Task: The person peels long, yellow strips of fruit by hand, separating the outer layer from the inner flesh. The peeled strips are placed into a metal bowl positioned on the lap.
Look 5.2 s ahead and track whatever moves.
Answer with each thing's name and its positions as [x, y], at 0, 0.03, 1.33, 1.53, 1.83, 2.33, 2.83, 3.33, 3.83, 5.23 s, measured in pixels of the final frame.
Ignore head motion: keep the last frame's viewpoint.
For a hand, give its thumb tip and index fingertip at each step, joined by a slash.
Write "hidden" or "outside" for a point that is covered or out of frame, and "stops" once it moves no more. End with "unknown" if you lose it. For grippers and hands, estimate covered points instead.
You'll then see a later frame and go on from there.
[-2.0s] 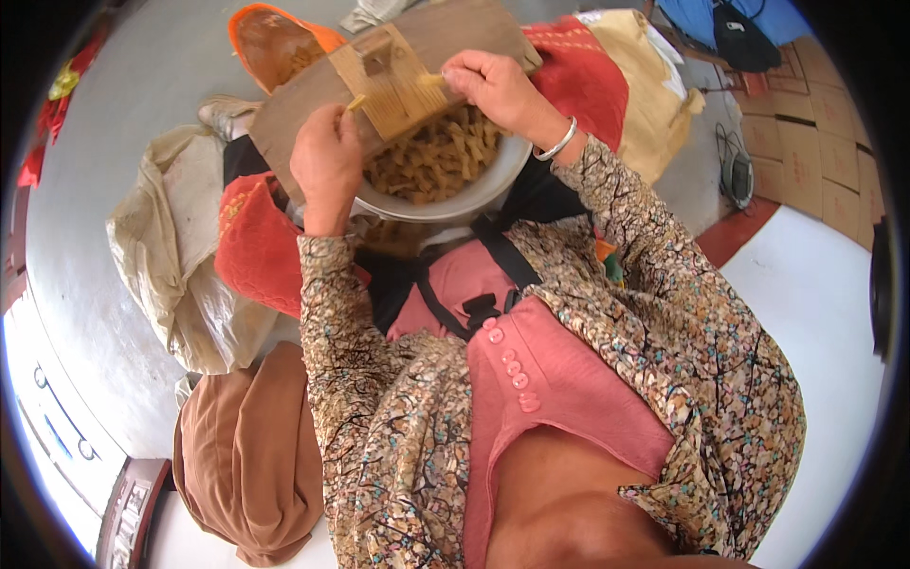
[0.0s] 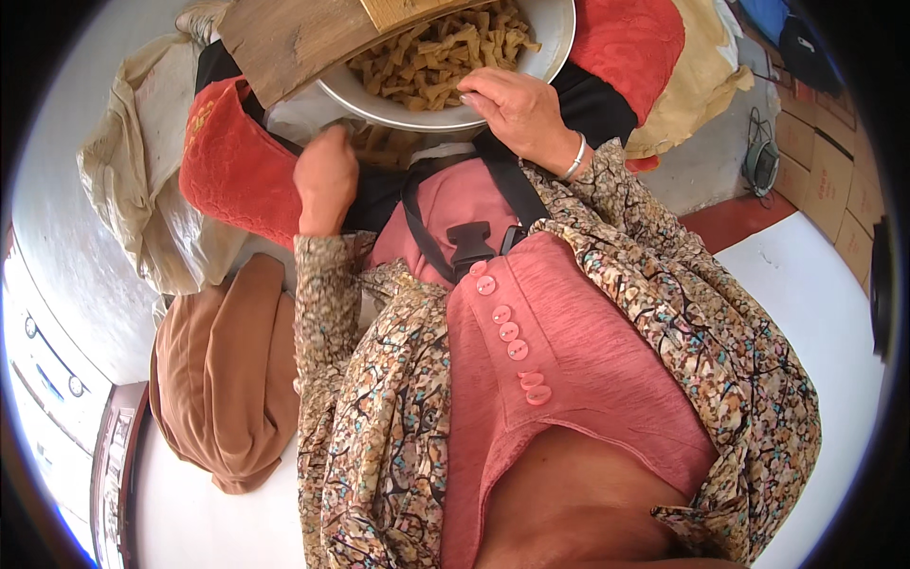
long yellow strip: hidden hidden hidden hidden hidden hidden hidden hidden [334, 98] [489, 64]
left hand: [343, 136]/[342, 139] [354, 136]/[349, 140] [401, 131]/[401, 126] [357, 143]/[357, 138] [350, 145]/[343, 143] [389, 140]/[384, 139] [386, 144]/[379, 144] [373, 99]/[360, 100] [331, 93]/[344, 91] [475, 108]/[504, 106]
right hand: [471, 98]/[468, 88] [469, 98]/[467, 90] [468, 82]/[469, 74] [439, 163]/[430, 155] [444, 143]/[427, 133] [442, 153]/[441, 154] [412, 165]/[403, 150] [403, 163]/[394, 148] [401, 155]/[381, 136] outside/[489, 16]

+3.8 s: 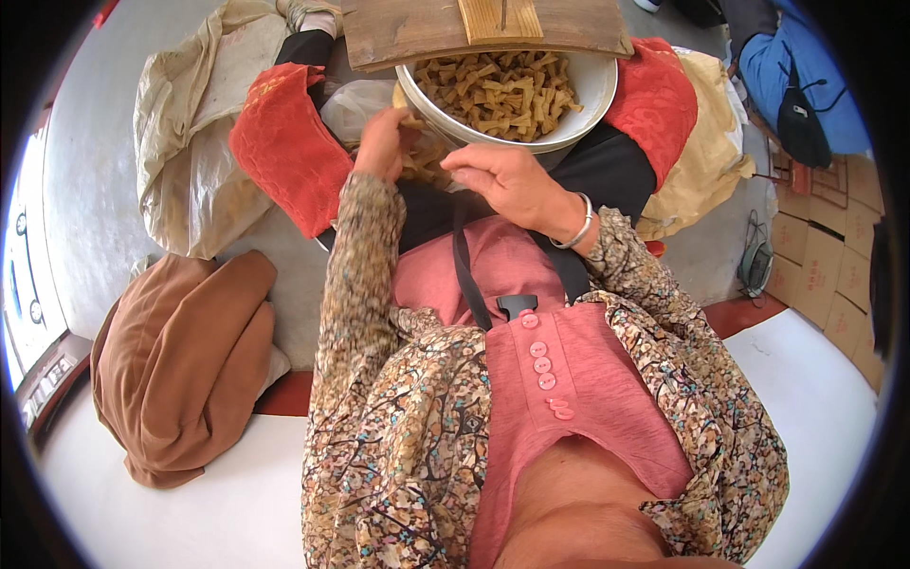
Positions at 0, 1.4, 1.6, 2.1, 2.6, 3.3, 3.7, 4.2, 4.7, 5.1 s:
long yellow strip: [404, 111] [585, 139] [525, 113] [560, 66] [525, 114] [529, 76] [515, 93] [521, 109] [528, 118] [505, 22]
left hand: [403, 106]/[414, 108] [562, 170]/[578, 175] [528, 61]/[510, 70] [576, 90]/[577, 74] [507, 120]/[520, 100] [528, 74]/[518, 76] [507, 119]/[505, 127] [495, 117]/[491, 115] [510, 124]/[506, 138] [472, 18]/[477, 25]
right hand: [461, 185]/[448, 163] [613, 89]/[598, 101] [541, 104]/[540, 121] [552, 65]/[544, 46] [513, 116]/[505, 126] [532, 90]/[527, 81] [554, 53]/[532, 45] [545, 123]/[548, 119] [545, 121]/[542, 114] [548, 25]/[539, 20]

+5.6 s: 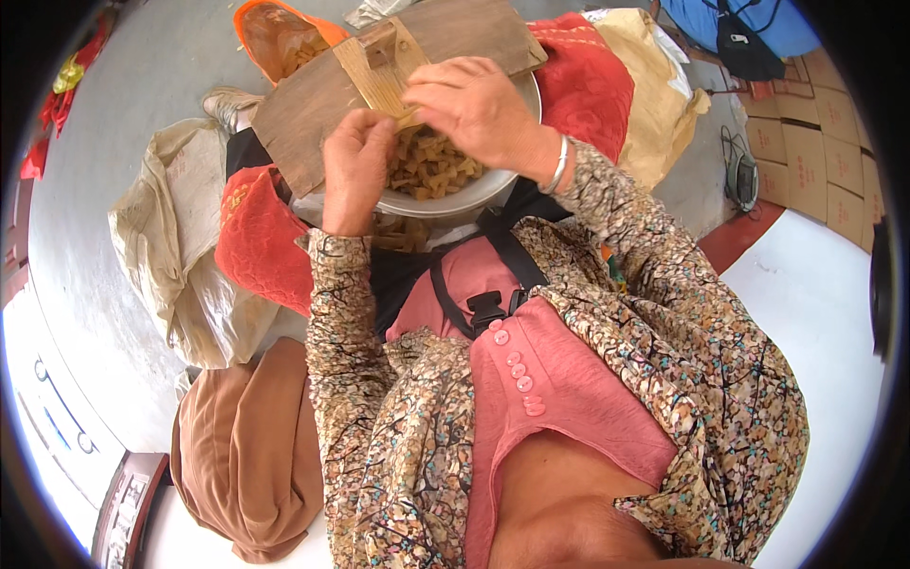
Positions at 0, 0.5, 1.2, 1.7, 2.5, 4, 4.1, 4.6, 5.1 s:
long yellow strip: [400, 122] [439, 224] [438, 120] [442, 157] [423, 156] [398, 92] [396, 87] [409, 110] [409, 168]
left hand: [384, 119]/[385, 123] [409, 126]/[422, 154] [443, 147]/[437, 135] [449, 171]/[436, 146] [413, 180]/[406, 178] [373, 104]/[382, 99] [371, 95]/[379, 93] [395, 110]/[402, 115] [341, 72]/[353, 89]
right hand: [418, 112]/[417, 95] [435, 243]/[422, 254] [438, 121]/[428, 120] [440, 154]/[422, 163] [441, 108]/[424, 96] [432, 74]/[423, 72] [428, 69]/[423, 64] [409, 108]/[413, 90] [415, 176]/[410, 172]

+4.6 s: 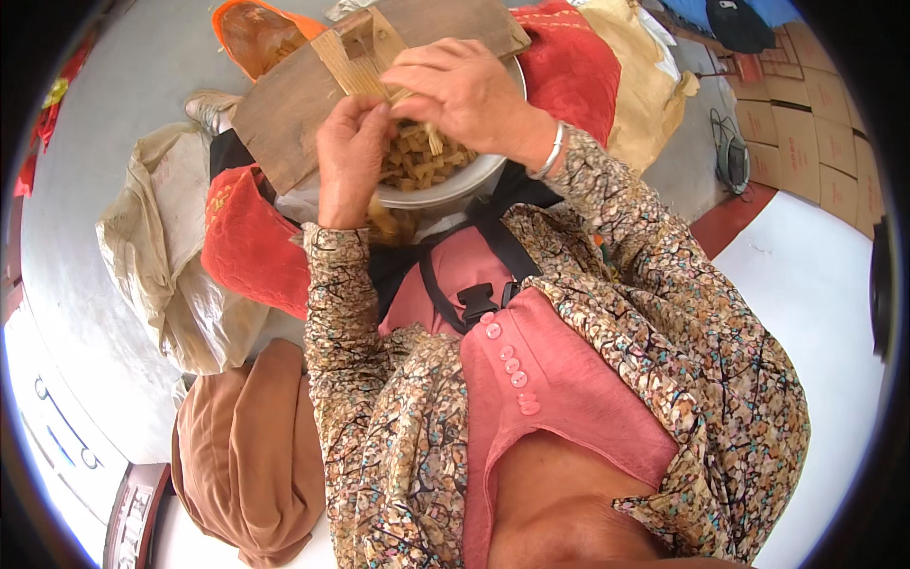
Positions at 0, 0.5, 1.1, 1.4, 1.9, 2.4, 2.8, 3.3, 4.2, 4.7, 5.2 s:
long yellow strip: [395, 102] [397, 164] [429, 87] [440, 133] [427, 114] [412, 145] [433, 147] [436, 148] [355, 89] [419, 128] [481, 45]
left hand: [381, 102]/[388, 107] [323, 69]/[337, 85] [446, 111]/[446, 105] [422, 153]/[420, 139] [430, 129]/[421, 115] [411, 174]/[415, 166] [415, 170]/[411, 166] [424, 156]/[433, 171] [351, 91]/[343, 93] [403, 137]/[404, 156] [450, 65]/[465, 69]
right hand: [395, 101]/[399, 82] [403, 171]/[398, 167] [421, 85]/[413, 76] [426, 134]/[429, 149] [425, 131]/[418, 127] [437, 80]/[417, 74] [455, 151]/[466, 145] [454, 145]/[463, 139] [413, 57]/[407, 59] [402, 85]/[422, 89] [520, 34]/[438, 26]

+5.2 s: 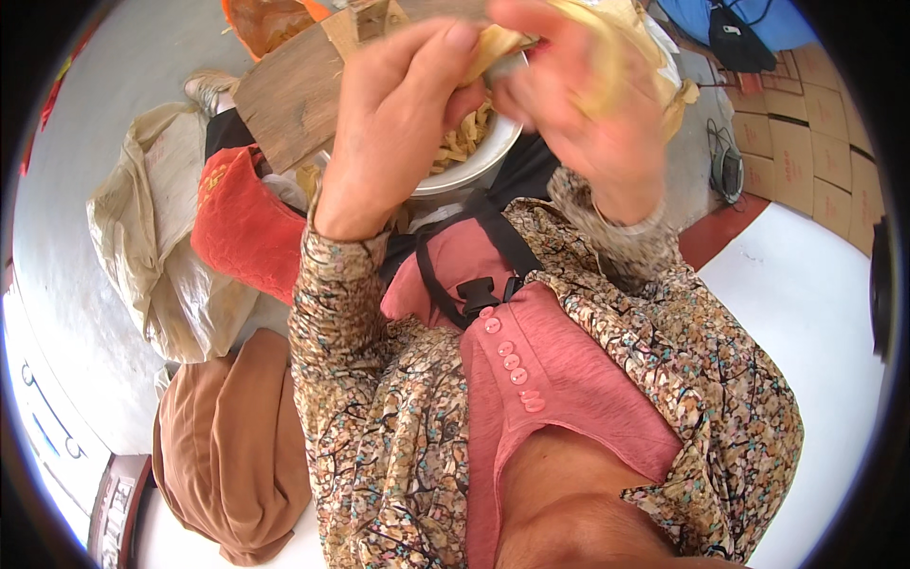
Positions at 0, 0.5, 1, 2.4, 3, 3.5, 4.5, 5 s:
long yellow strip: [519, 36] [439, 107] [440, 130] [449, 170] [433, 153] [438, 136] [390, 58] [345, 79]
left hand: [482, 52]/[494, 59] [424, 133]/[423, 118] [446, 146]/[442, 116] [413, 190]/[424, 202] [454, 152]/[448, 150] [411, 161]/[413, 162] [366, 65]/[373, 65] [343, 77]/[334, 83]
right hand: [564, 30]/[480, 11] [434, 112]/[429, 107] [435, 130]/[421, 131] [481, 177]/[497, 162] [466, 158]/[488, 144] [466, 109]/[458, 96] [420, 41]/[412, 39] [434, 51]/[433, 49]

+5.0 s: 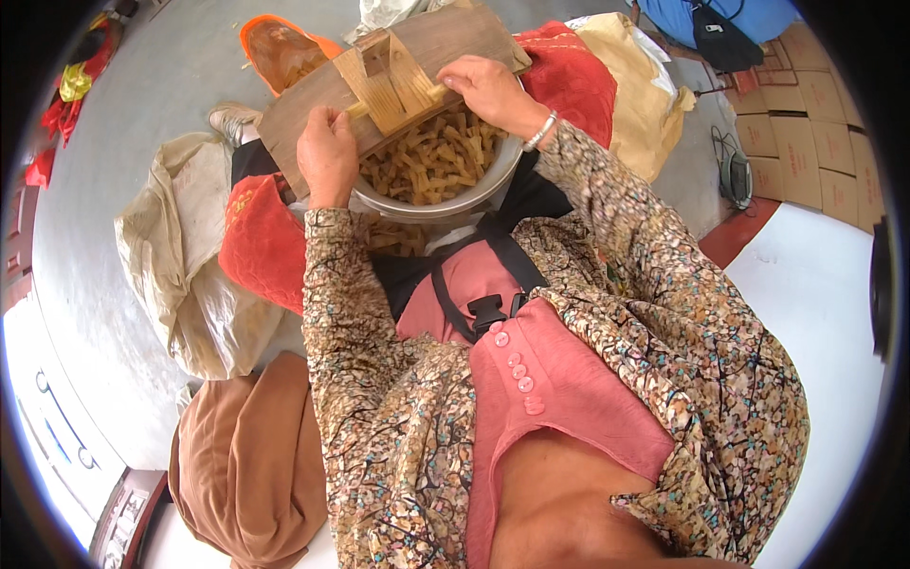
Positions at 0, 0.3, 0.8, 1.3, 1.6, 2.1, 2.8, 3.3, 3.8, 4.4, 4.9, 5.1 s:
long yellow strip: [355, 111] [421, 130] [472, 122] [440, 109] [450, 146] [444, 137] [428, 174] [449, 191] [453, 177] [407, 92] [368, 204] [335, 211]
left hand: [354, 110]/[346, 115] [415, 116]/[434, 130] outside/[395, 13] [453, 129]/[456, 117] [436, 161]/[436, 144] [446, 151]/[444, 130] [433, 191]/[420, 191] [430, 206]/[428, 208] [443, 182]/[444, 199] [381, 105]/[391, 105] [366, 107]/[362, 111] [416, 123]/[430, 134]
right hand: [435, 81]/[435, 79] [403, 93]/[409, 83] [428, 114]/[406, 136] [433, 110]/[438, 108] [442, 146]/[437, 155] [444, 145]/[436, 140] [449, 112]/[443, 114] [477, 188]/[496, 180] [464, 189]/[459, 169] [438, 82]/[432, 79] [440, 95]/[431, 81] [408, 122]/[409, 108]

